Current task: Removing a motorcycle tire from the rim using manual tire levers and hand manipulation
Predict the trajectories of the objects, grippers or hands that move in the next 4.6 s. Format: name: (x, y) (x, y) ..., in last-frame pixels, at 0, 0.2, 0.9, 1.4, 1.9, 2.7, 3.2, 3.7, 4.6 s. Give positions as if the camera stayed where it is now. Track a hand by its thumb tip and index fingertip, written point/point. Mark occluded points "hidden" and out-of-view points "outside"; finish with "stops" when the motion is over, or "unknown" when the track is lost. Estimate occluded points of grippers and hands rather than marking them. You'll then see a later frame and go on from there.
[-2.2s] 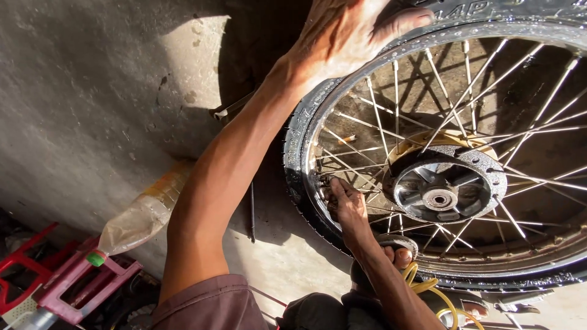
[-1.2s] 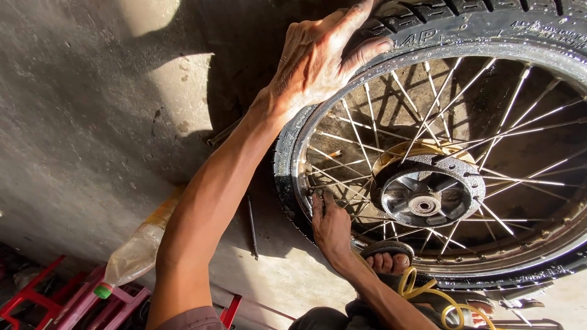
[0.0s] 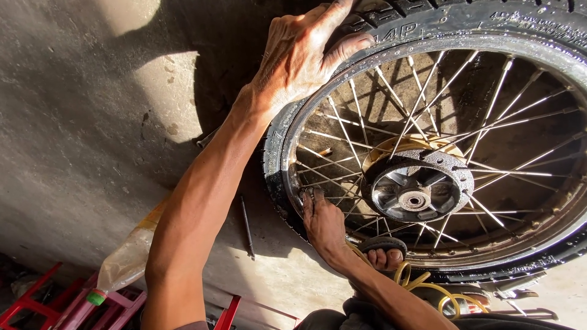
spoked motorcycle wheel with black tire: (416, 181) (417, 180) (418, 181) (417, 183) (400, 174) (378, 162) (390, 172) (416, 176) (417, 176)
left hand: (369, 38)/outside (370, 38)/outside (369, 40)/outside (367, 40)/outside (378, 43)/outside (354, 40)/outside (393, 34)/outside (372, 38)/outside (378, 36)/outside
right hand: (305, 199)/(309, 193) (305, 199)/(311, 190) (305, 198)/(310, 195) (304, 197)/(308, 199) (308, 194)/(314, 202) (306, 191)/(306, 202) (306, 195)/(307, 206) (310, 190)/(310, 198) (310, 191)/(312, 191)

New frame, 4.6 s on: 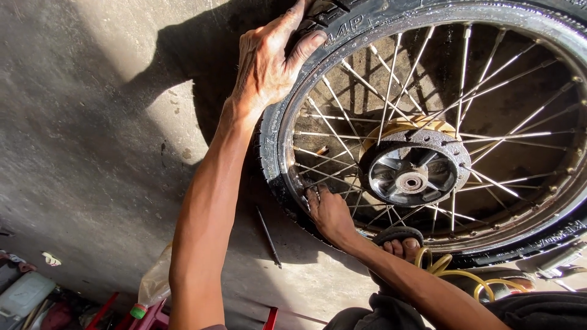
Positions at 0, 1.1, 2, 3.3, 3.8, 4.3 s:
spoked motorcycle wheel with black tire: (415, 160) (398, 151) (398, 151) (398, 151) (406, 142) (407, 143)
yellow coiled air hose: (443, 268) hidden outside stops
left hand: (319, 36)/outside outside (289, 290)/(281, 273) (285, 242)/(273, 236) (304, 195)/(298, 194) (307, 197)/(299, 187)

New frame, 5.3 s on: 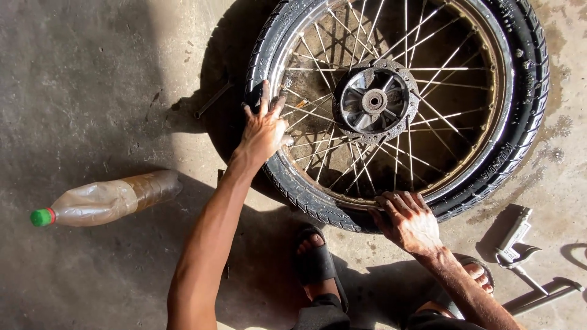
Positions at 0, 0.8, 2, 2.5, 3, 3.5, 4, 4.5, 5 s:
spoked motorcycle wheel with black tire: (377, 100) (369, 102) (366, 102) (365, 101) (378, 104) (376, 102) (372, 103) (377, 102) (380, 99)
left hand: (290, 138)/(283, 131) (302, 138)/(296, 132) (291, 135)/(290, 142) (283, 142)/(282, 144) (280, 140)/(284, 144) (277, 141)/(285, 137) (258, 128)/(253, 121) (300, 137)/(304, 140) (311, 139)/(301, 140)
right hand: (373, 212)/(377, 202) (378, 214)/(385, 202) (382, 218)/(380, 200) (452, 205)/(452, 195) (395, 220)/(411, 210) (357, 244)/(350, 213) (431, 190)/(446, 171) (425, 192)/(439, 177) (427, 188)/(439, 176)

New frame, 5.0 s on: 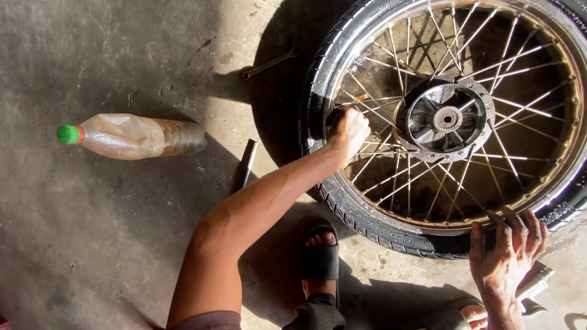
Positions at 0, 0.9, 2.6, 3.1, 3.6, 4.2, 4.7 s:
small metal valve tool: hidden hidden (274, 94) (339, 156) (382, 144) (367, 133) (365, 132)
left hand: (355, 135)/(346, 134) (336, 128)/(338, 127) (274, 108)/(275, 109) (332, 157)/(332, 157) (318, 104)/(301, 91) (315, 100)/(300, 78) (316, 101)/(300, 81)

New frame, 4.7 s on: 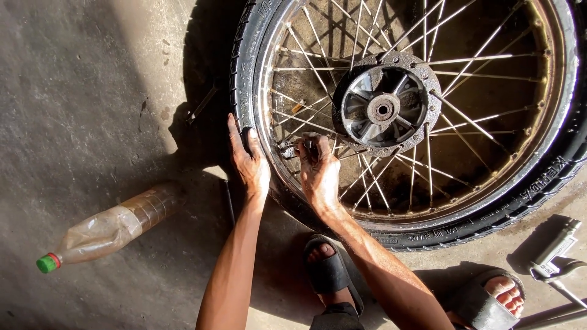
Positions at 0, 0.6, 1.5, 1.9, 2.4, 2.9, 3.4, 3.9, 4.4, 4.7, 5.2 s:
left hand: (251, 132)/(228, 116) (240, 133)/(228, 115) (234, 136)/(227, 120) (235, 136)/(230, 120) (235, 134)/(229, 120) (235, 135)/(230, 122) (233, 138)/(226, 126) (230, 141)/(224, 128) (231, 142)/(227, 128) (235, 138)/(233, 126) (203, 130)/(197, 119)
right hand: (299, 145)/(303, 134) (300, 144)/(305, 135) (296, 143)/(308, 134) (303, 145)/(324, 138) (299, 145)/(322, 136) (301, 143)/(321, 133) (305, 141)/(313, 132) (302, 142)/(305, 133) (313, 134)/(310, 132) (315, 132)/(316, 131) (309, 129)/(312, 130)

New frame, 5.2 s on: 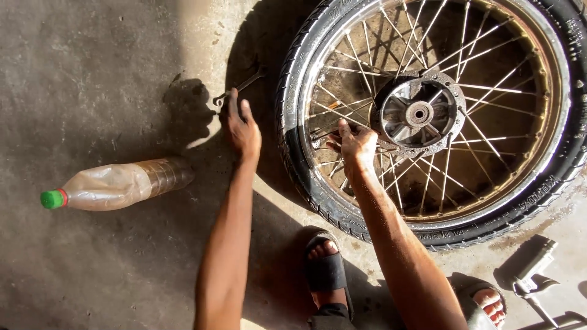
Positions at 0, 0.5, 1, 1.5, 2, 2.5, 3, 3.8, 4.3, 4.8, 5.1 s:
spoked motorcycle wheel with black tire: (421, 113) (421, 113) (421, 113) (421, 113) (412, 120) (411, 120) (402, 117) (411, 115) (412, 115) (415, 116) (406, 117)
metal wrench: (240, 87) (238, 104) (292, 137) (367, 151) (345, 153) (345, 148) (349, 141) (346, 148) (346, 149) (352, 146) (347, 146)
small metal valve tool: (338, 135) (307, 173) (277, 211) stops
left hand: (243, 101)/(237, 92) (235, 120)/(234, 117) (307, 130)/(302, 131) (315, 66)/(291, 42) (304, 71)/(279, 63) (302, 72)/(277, 60) (301, 71)/(280, 61) (303, 66)/(279, 58) (304, 67)/(279, 59) (302, 67)/(277, 58) (302, 70)/(281, 61)
right hand: (343, 120)/(342, 124) (347, 162)/(345, 154) (314, 204)/(313, 190) (349, 155)/(351, 152) (332, 152)/(333, 153) (330, 139)/(334, 137) (341, 138)/(341, 136) (331, 138)/(331, 140) (334, 139)/(335, 137) (336, 132)/(335, 134) (341, 137)/(340, 141)

